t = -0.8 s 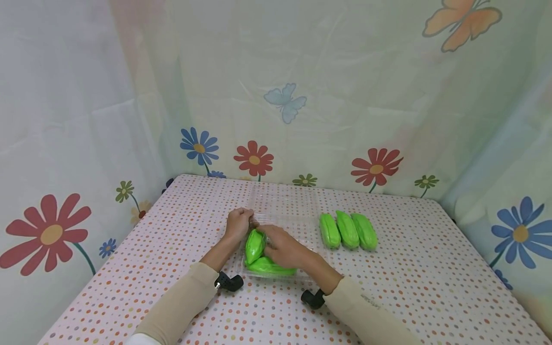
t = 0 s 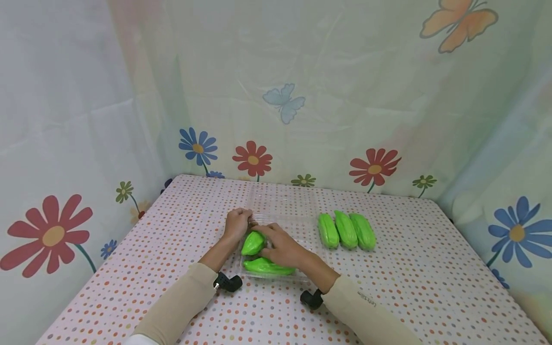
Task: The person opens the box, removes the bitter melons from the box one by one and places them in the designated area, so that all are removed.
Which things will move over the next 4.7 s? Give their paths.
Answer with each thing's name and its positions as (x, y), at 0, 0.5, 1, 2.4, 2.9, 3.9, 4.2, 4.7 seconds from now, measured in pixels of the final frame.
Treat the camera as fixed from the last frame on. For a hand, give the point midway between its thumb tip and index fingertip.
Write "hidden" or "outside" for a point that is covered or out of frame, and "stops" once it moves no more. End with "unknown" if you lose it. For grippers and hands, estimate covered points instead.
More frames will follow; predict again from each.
green bitter melon: (254, 243) (254, 238) (256, 236) (267, 225) (269, 224) (270, 225) (271, 228) (278, 229)
right hand: (268, 239) (270, 239) (270, 239) (280, 228) (283, 226) (277, 226) (278, 227) (286, 229)

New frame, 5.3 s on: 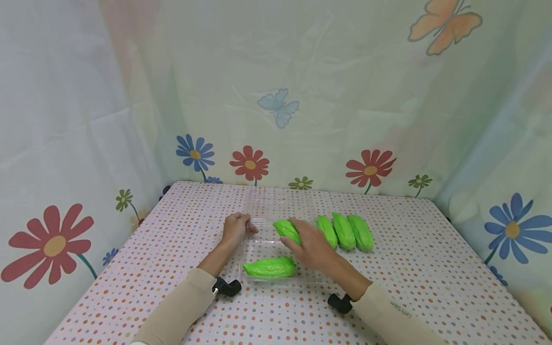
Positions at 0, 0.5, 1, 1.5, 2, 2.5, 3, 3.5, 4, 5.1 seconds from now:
green bitter melon: (289, 232) (301, 224) (317, 218) (335, 211) (348, 209) (364, 206) (372, 209) (377, 212) (378, 213) (377, 226)
right hand: (296, 228) (309, 222) (327, 214) (344, 206) (359, 204) (375, 202) (383, 206) (389, 209) (390, 210) (390, 219)

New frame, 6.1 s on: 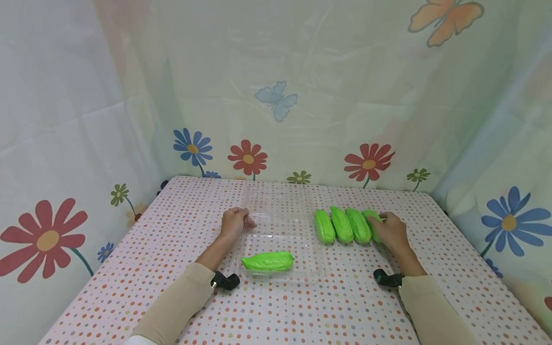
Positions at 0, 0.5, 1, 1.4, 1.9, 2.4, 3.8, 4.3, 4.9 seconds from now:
right hand: (390, 216) (390, 214) (393, 208) (391, 203) (376, 197) (356, 197) (306, 211) (289, 224) (277, 236)

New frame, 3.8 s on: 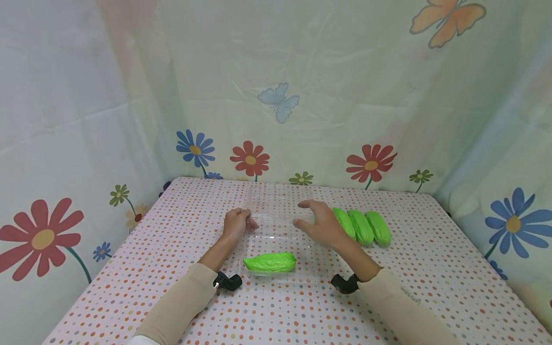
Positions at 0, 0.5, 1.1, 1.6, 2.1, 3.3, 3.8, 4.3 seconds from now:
right hand: (308, 212) (292, 224) (280, 237) (275, 246) (272, 256) (270, 265) stops

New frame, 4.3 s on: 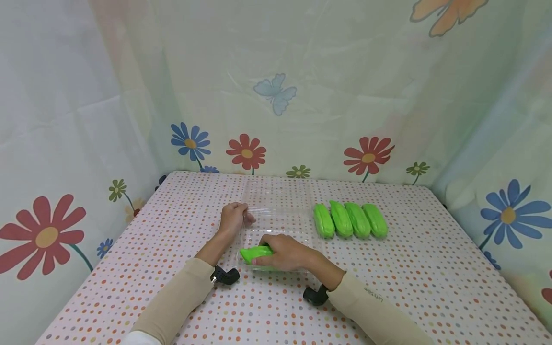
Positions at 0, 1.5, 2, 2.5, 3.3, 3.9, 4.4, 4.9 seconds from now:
green bitter melon: (262, 254) (262, 245) (264, 240) (263, 237) (279, 226) (289, 220) (299, 214) (311, 207)
right hand: (268, 257) (266, 252) (269, 248) (268, 244) (282, 227) (295, 218) (304, 213) (317, 205)

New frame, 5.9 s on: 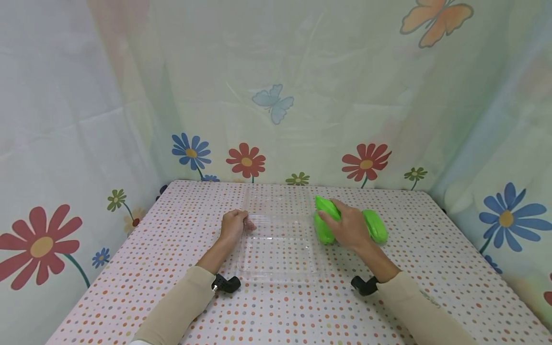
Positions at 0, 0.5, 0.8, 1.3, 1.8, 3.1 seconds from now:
green bitter melon: (329, 209) (344, 206) (350, 205) (366, 201) (381, 199) (389, 209)
right hand: (337, 206) (353, 203) (360, 202) (375, 197) (390, 197) (407, 205)

